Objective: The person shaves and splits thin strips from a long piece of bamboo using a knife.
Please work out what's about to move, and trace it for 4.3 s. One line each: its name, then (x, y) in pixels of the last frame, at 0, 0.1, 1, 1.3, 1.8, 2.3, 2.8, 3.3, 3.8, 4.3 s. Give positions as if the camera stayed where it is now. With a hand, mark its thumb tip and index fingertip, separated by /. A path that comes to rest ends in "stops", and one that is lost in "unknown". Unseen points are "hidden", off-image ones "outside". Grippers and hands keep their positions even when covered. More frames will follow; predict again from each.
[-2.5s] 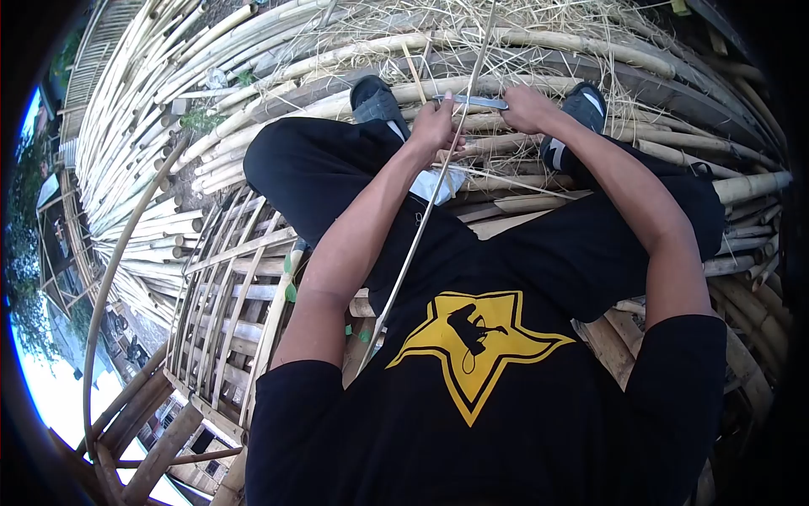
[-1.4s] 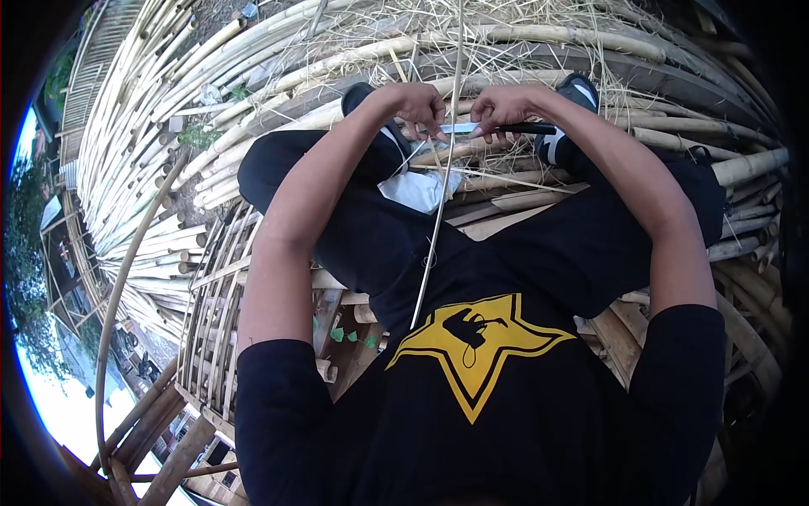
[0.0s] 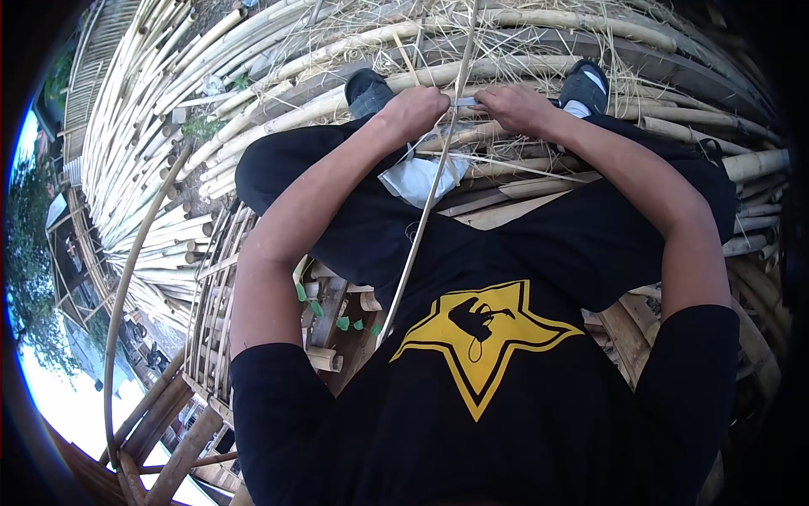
long flat bamboo strip: (446, 149) (446, 152) (457, 143) (434, 162) (434, 170) (441, 166) (440, 164) (432, 158) stops
black-handled knife: (484, 102) (483, 105) (487, 109) (488, 88) (504, 91) (506, 72) (484, 48) (493, 53) stops
left hand: (433, 111)/(435, 108) (435, 112)/(437, 110) (448, 112)/(434, 107) (458, 110)/(463, 142) (467, 122)/(458, 149) (470, 119)/(463, 140) (457, 118)/(449, 139) (462, 99)/(446, 133) (461, 96)/(451, 121) (470, 94)/(458, 118)
right hand: (479, 109)/(485, 100) (482, 110)/(488, 102) (483, 113)/(492, 111) (475, 94)/(483, 95) (505, 101)/(516, 99) (511, 73)/(514, 70) (483, 46)/(486, 47) (498, 62)/(504, 53) (484, 76)/(508, 82) (478, 70)/(495, 80)

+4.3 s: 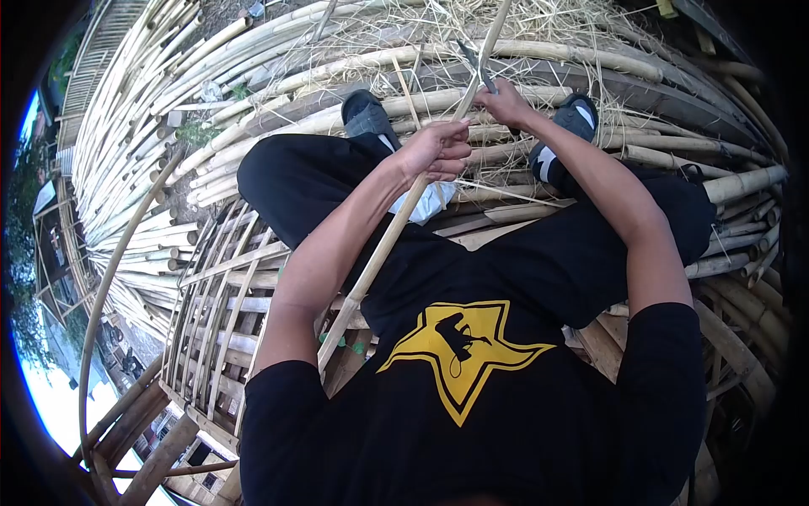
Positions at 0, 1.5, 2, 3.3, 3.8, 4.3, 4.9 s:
left hand: (466, 120)/(454, 142) (471, 125)/(461, 142) (467, 133)/(460, 149) (444, 129)/(439, 147) stops
right hand: (473, 98)/(487, 108) (480, 100)/(498, 110) (511, 83)/(514, 81) (481, 102)/(517, 105) (493, 96)/(511, 104) (510, 89)/(512, 89) (481, 87)/(489, 78)

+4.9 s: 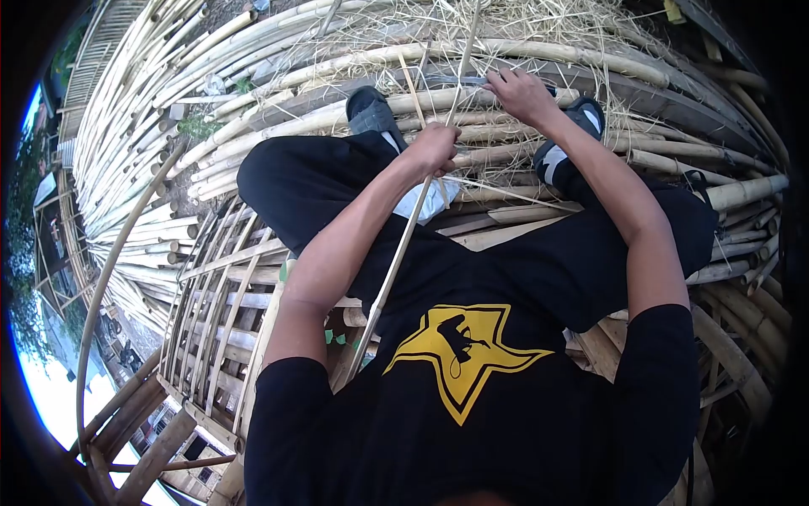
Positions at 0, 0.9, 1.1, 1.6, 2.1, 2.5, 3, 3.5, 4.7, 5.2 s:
long flat bamboo strip: (430, 177) (431, 182) (430, 184) (429, 186) (429, 180) (436, 178) (436, 177) (446, 178) (450, 174) (435, 175)
black-handled knife: (492, 82) (494, 90) (496, 92) (499, 96) (497, 94) (479, 118) (479, 122) (486, 119) (493, 109) (504, 108)
left hand: (455, 130)/(453, 142) (459, 137)/(452, 148) (458, 139)/(456, 155) (455, 139)/(447, 164) (460, 137)/(455, 155) (430, 120)/(430, 100) (437, 128)/(441, 122) (446, 126)/(448, 120) (452, 113)/(432, 124) (464, 124)/(463, 141)
right hand: (488, 87)/(497, 78) (496, 95)/(490, 85) (491, 95)/(490, 88) (485, 95)/(493, 90) (474, 93)/(490, 95) (467, 118)/(476, 114) (472, 129)/(470, 116) (486, 125)/(473, 112) (485, 111)/(488, 104) (490, 107)/(493, 103)

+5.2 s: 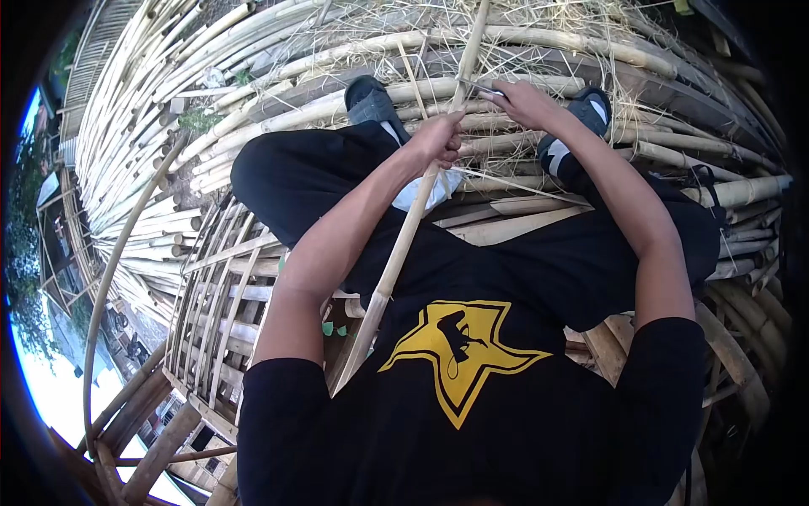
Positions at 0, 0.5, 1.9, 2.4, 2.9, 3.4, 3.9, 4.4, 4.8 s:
long flat bamboo strip: (434, 167) (428, 172) (429, 154) (438, 172) (461, 182) (461, 178) (428, 166) (429, 126) (437, 141)
black-handled knife: (506, 97) (500, 82) (499, 72) (504, 81) (569, 64) (577, 62) (655, 80) outside (529, 55)
left hand: (463, 114)/(463, 131) (458, 126)/(448, 136) (466, 125)/(457, 138) (475, 125)/(460, 152) (501, 155)/(474, 182) (474, 172)/(449, 214) (430, 182)/(426, 221) (458, 71)/(453, 95) (477, 86)/(467, 110)
right hand: (490, 96)/(494, 91) (489, 83)/(499, 81) (486, 78)/(512, 82) (507, 85)/(513, 84) (572, 64)/(572, 63) (578, 61)/(582, 57) (647, 71)/(655, 74) outside (522, 49)/(549, 68)

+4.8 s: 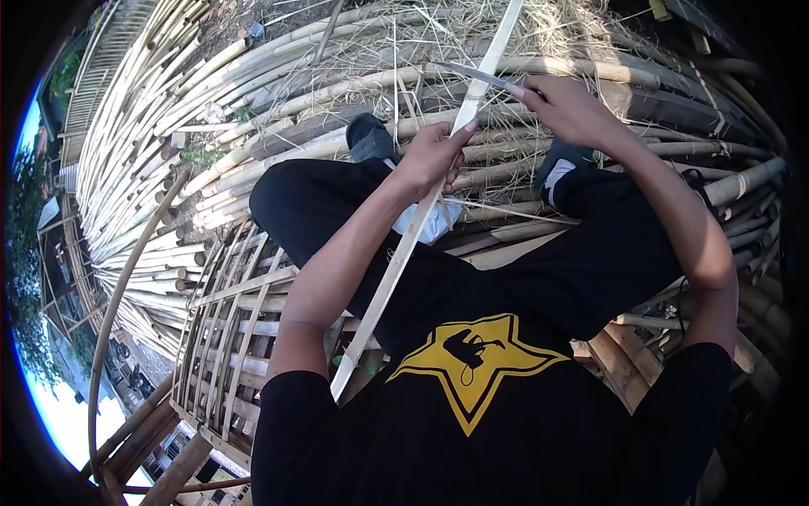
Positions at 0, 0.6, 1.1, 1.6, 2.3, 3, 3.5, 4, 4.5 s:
long flat bamboo strip: (441, 180) (438, 184) (435, 192) (441, 193) (431, 188) (431, 193) (432, 192) (438, 193) (443, 194)
black-handled knife: (521, 92) (509, 130) (507, 133) (585, 92) (605, 61) (516, 92) (518, 102) (499, 115) (501, 115)
left hand: (475, 126)/(466, 149) (472, 153)/(453, 168) (465, 162)/(448, 169) (469, 179)/(450, 187) (461, 160)/(443, 179) (465, 143)/(452, 167) (470, 149)/(456, 178) (479, 158)/(457, 184) (481, 157)/(463, 185)
right hand: (515, 88)/(540, 102) (500, 127)/(515, 137) (506, 133)/(520, 141) (570, 85)/(581, 94) (595, 56)/(611, 67) (503, 84)/(524, 112) (512, 87)/(524, 111) (481, 107)/(519, 135) (475, 110)/(520, 134)

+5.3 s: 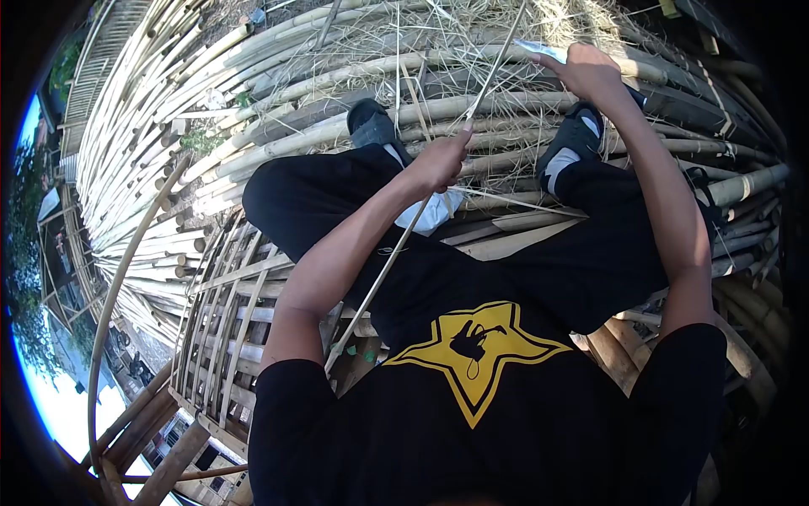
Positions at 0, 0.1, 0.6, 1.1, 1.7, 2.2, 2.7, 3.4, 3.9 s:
long flat bamboo strip: (437, 181) (438, 179) (440, 176) (443, 171) (452, 164) (449, 164) (449, 165) (450, 167) (459, 174)
black-handled knife: (575, 61) (575, 58) (544, 59) (510, 88) (519, 84) (492, 96) (489, 94) (522, 72) (517, 77)
left hand: (470, 128)/(459, 160) (466, 124)/(460, 157) (476, 124)/(464, 144) (478, 136)/(476, 128) (470, 129)/(483, 120) (451, 117)/(478, 114) (455, 122)/(482, 116) (456, 123)/(483, 111) (463, 114)/(497, 122)
right hand: (534, 54)/(573, 65) (559, 63)/(583, 66) (536, 63)/(544, 46) (487, 95)/(499, 102) (489, 83)/(502, 108) (476, 112)/(484, 109) (477, 109)/(485, 110) (496, 75)/(506, 85) (494, 78)/(498, 89)

